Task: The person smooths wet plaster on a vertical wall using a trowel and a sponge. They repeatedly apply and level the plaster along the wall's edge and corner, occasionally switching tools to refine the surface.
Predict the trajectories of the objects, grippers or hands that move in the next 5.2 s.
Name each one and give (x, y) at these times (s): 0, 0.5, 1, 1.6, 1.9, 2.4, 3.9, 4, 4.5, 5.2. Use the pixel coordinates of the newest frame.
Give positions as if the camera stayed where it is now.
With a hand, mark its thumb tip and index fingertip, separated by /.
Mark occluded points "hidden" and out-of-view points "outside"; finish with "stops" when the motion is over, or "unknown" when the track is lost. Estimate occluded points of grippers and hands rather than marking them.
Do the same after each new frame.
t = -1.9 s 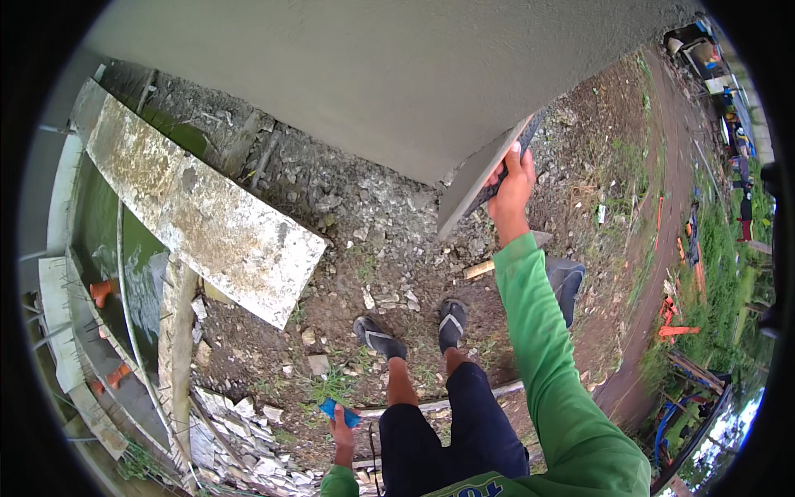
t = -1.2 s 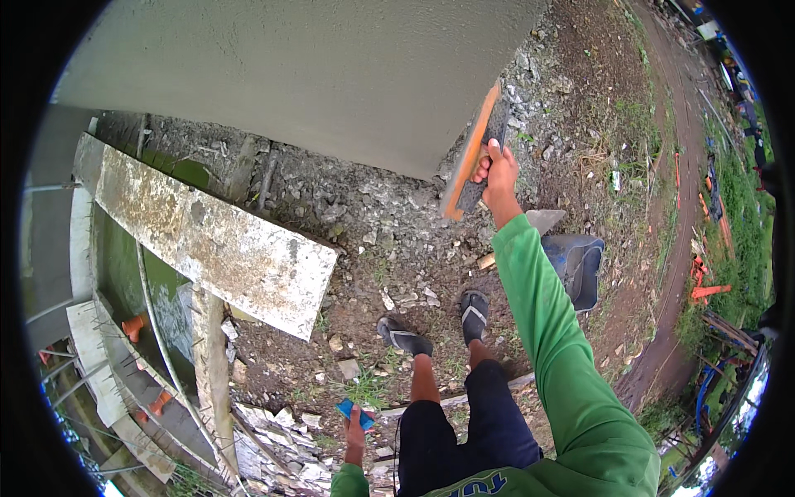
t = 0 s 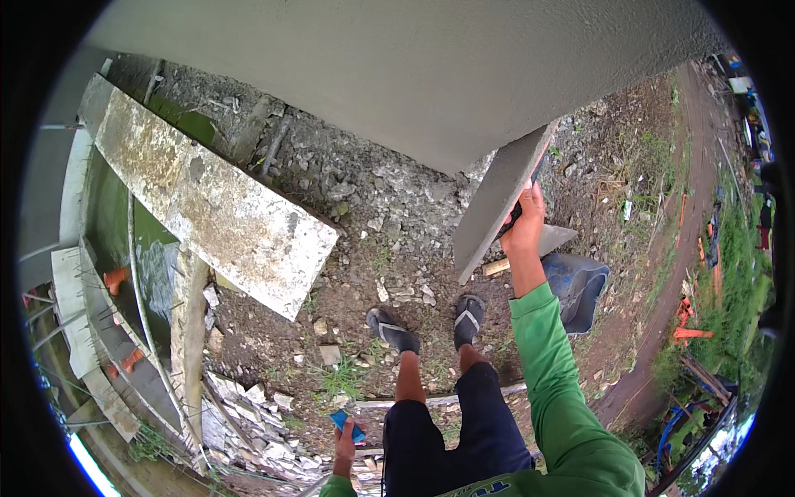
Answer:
orange plastering float with black handle: (502, 199) (540, 222) (565, 122) (623, 85) (685, 85) (672, 60) (562, 434) (564, 402) (419, 452) (506, 190)
blue sponge: (348, 426) (332, 415) (320, 412) (320, 411) (320, 420) (314, 426) (358, 425) (388, 418) (386, 460) (550, 341)
left hand: (346, 418)/(355, 423) (332, 407)/(338, 411) (322, 407)/(325, 406) (322, 406)/(324, 406) (323, 408)/(326, 409) (318, 410)/(319, 411) (365, 426)/(359, 422) (392, 418)/(389, 408) (373, 472)/(389, 444) (538, 227)/(472, 178)
right hand: (527, 170)/(516, 176) (562, 214)/(554, 221) (599, 94)/(589, 102) (648, 58)/(638, 68) (694, 92)/(673, 90) (688, 73)/(667, 71) (569, 425)/(573, 425) (568, 398)/(570, 392) (410, 469)/(429, 447) (551, 352)/(556, 343)

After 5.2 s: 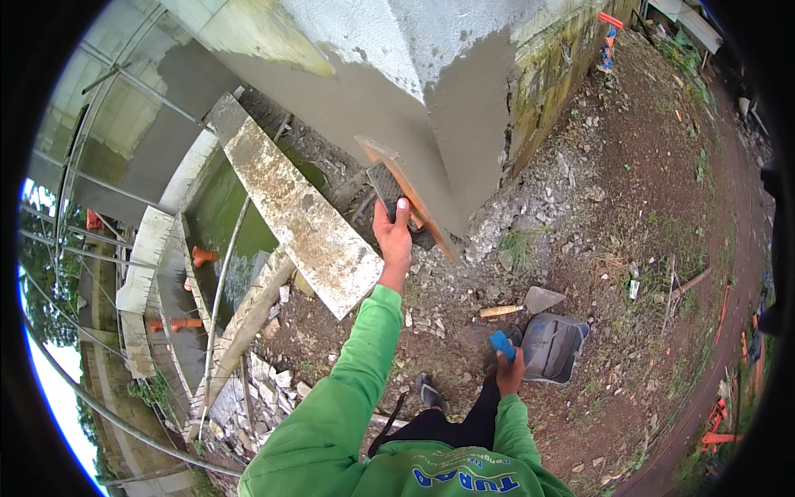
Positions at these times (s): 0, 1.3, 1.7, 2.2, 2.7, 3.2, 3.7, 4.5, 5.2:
orange plastering float with black handle: (400, 195) (423, 169) (420, 141) (423, 161) (424, 162) (428, 156) (434, 161) (403, 157) (395, 337)
blue sponge: (502, 345) (513, 354) (520, 356) (517, 358) (520, 358) (525, 361) (524, 360) (526, 361) (492, 371)
left hand: (402, 200)/(398, 195) (426, 177)/(416, 169) (424, 153)/(416, 150) (419, 173)/(409, 168) (424, 173)/(413, 168) (429, 167)/(416, 160) (433, 175)/(419, 166) (405, 163)/(397, 157) (401, 335)/(392, 329)
right hand: (501, 353)/(508, 350) (512, 362)/(519, 359) (517, 362)/(523, 361) (516, 365)/(522, 364) (519, 362)/(525, 362) (523, 366)/(528, 365) (522, 364)/(529, 364) (524, 366)/(529, 366) (491, 373)/(500, 366)

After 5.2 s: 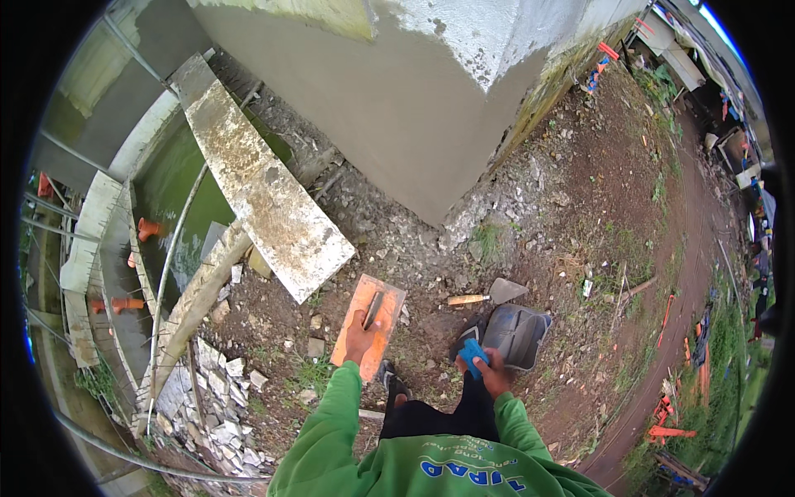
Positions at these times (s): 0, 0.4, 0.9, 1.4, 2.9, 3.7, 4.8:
orange plastering float with black handle: (370, 323) (395, 331) (464, 255) (534, 137) (509, 418) (516, 427) (537, 307)
blue sponge: (473, 357) (386, 353) (395, 357) (325, 407) hidden (321, 427) (316, 410)
left hand: (377, 321)/(367, 315) (399, 355)/(388, 339) (405, 363)/(401, 338) (331, 402)/(326, 400) (353, 318)/(348, 312) (326, 420)/(321, 421) (324, 408)/(315, 405)
right hand: (474, 358)/(480, 351) (392, 376)/(396, 360) (479, 253)/(478, 252) (547, 115)/(546, 122) (511, 406)/(522, 405) (519, 431)/(525, 425) (540, 321)/(541, 317)

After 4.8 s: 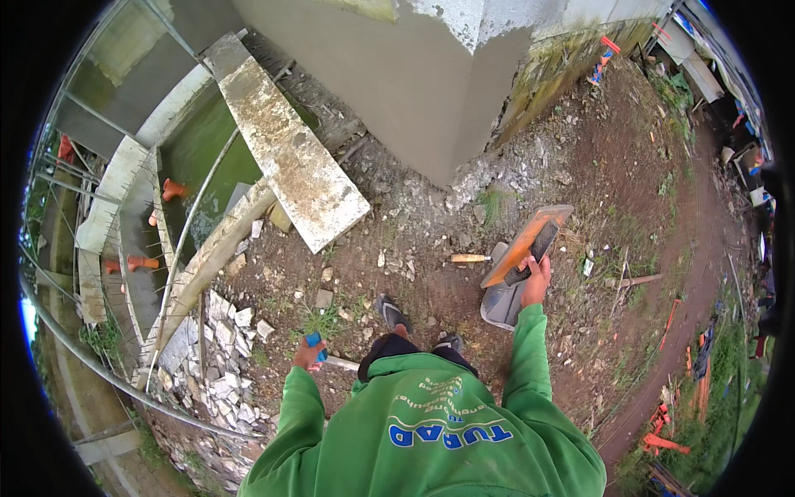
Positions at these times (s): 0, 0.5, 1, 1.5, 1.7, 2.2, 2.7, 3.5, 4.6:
orange plastering float with black handle: (527, 246) (492, 170) (487, 147) (486, 144) (517, 142) hidden hidden hidden hidden
blue sponge: (317, 345) (308, 348) (332, 389) (325, 386) (325, 387) hidden hidden hidden hidden
left hand: (324, 342)/(316, 342) (318, 346)/(310, 343) (344, 386)/(335, 387) (334, 382)/(326, 384) (333, 381)/(327, 383) (341, 233)/(338, 227) (338, 251)/(338, 238) (374, 271)/(379, 259) (390, 264)/(402, 264)
right hand: (529, 259)/(531, 255) (493, 177)/(496, 171) (490, 139)/(492, 137) (489, 138)/(494, 134) (522, 138)/(524, 140) (400, 193)/(411, 183) (404, 260)/(411, 238) (466, 308)/(471, 288) (487, 314)/(490, 302)

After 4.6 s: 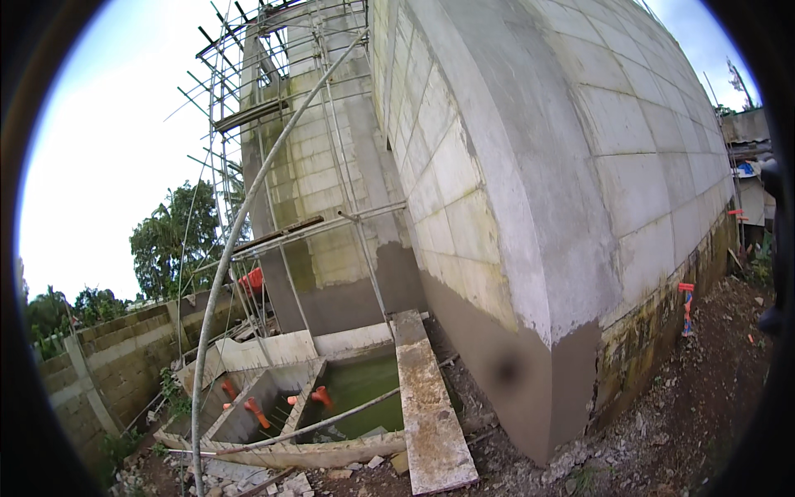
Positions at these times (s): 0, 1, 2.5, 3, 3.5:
orange plastering float with black handle: hidden hidden outside (521, 439) (525, 421)
blue sponge: hidden hidden (508, 495) outside outside
left hand: (471, 484)/(481, 493) outside outside (521, 447)/(521, 444) (527, 422)/(524, 422)

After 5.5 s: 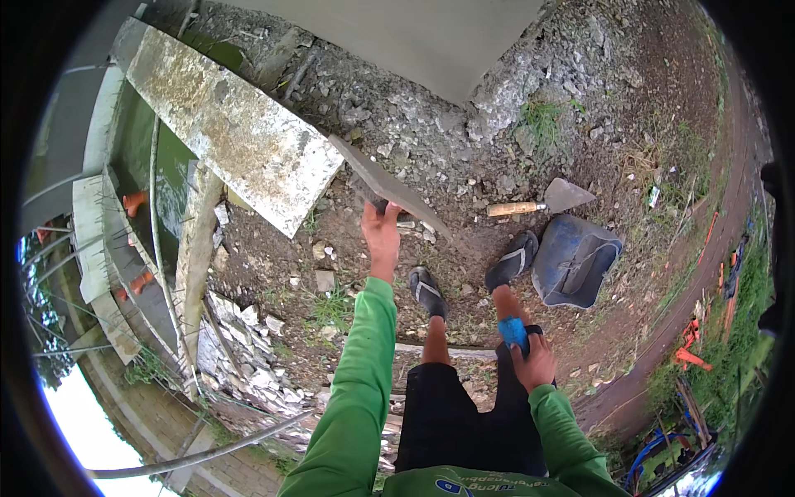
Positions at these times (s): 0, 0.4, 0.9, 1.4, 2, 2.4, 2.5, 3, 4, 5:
orange plastering float with black handle: (385, 189) (411, 73) (370, 78) (319, 88) (343, 365) (346, 382) (343, 369) (320, 332) (341, 353) (343, 362)
blue sponge: (514, 334) (521, 325) (536, 314) (531, 324) (538, 310) (592, 329) (589, 335) (576, 339) (576, 320) (573, 328)
left hand: (393, 204)/(388, 198) (424, 81)/(410, 75) (384, 81)/(367, 78) (327, 90)/(311, 92) (343, 359)/(334, 359) (344, 383)/(343, 382) (342, 375)/(342, 374) (322, 341)/(318, 335) (333, 355)/(332, 354) (343, 358)/(342, 359)
right hand: (516, 348)/(529, 340) (524, 339)/(536, 334) (540, 328)/(550, 326) (534, 337)/(544, 334) (541, 321)/(545, 320) (592, 332)/(594, 333) (587, 335)/(592, 336) (574, 334)/(585, 326) (559, 325)/(573, 308) (564, 334)/(584, 313)

